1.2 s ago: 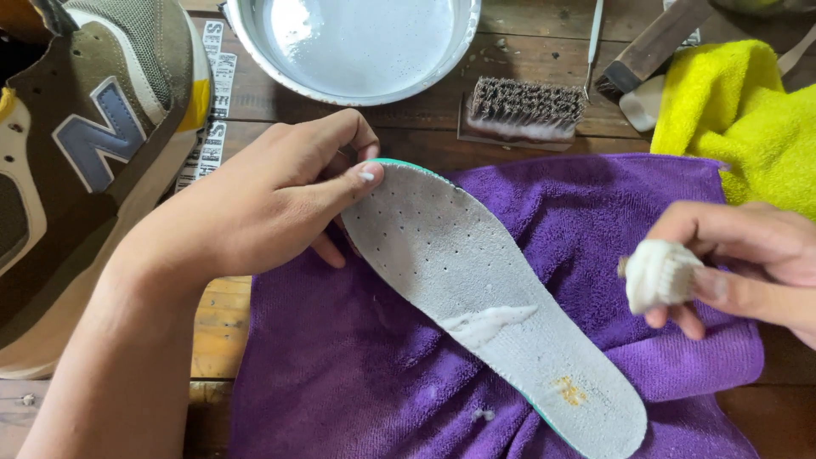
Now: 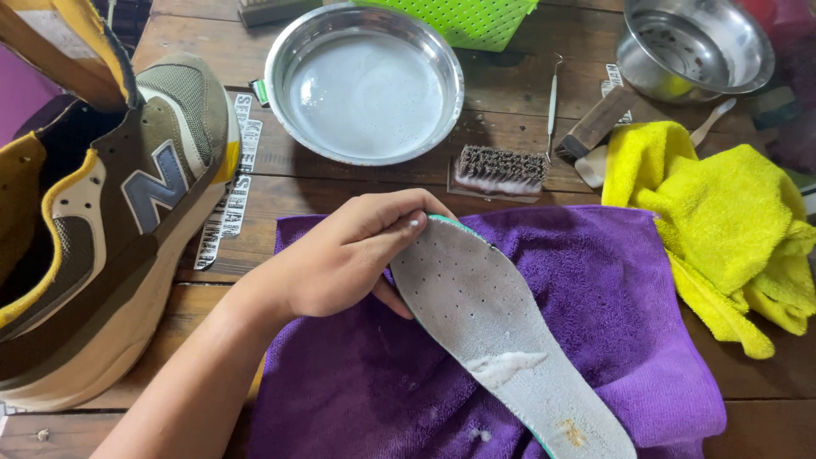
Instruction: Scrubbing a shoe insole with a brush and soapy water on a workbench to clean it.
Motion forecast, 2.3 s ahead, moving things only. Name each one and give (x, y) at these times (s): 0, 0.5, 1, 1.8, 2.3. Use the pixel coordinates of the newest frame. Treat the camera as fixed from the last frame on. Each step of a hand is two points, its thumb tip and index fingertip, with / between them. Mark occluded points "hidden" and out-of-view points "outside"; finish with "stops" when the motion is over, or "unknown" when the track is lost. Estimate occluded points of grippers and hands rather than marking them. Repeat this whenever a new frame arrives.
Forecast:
gray shoe insole: (504, 342) (485, 321) (473, 330) (469, 310) (474, 325)
small white scrub brush: hidden hidden hidden (459, 232) (470, 254)
left hand: (430, 213)/(455, 240) (400, 177)/(437, 206) (390, 204)/(395, 232) (400, 221)/(427, 229) (388, 229)/(429, 228)

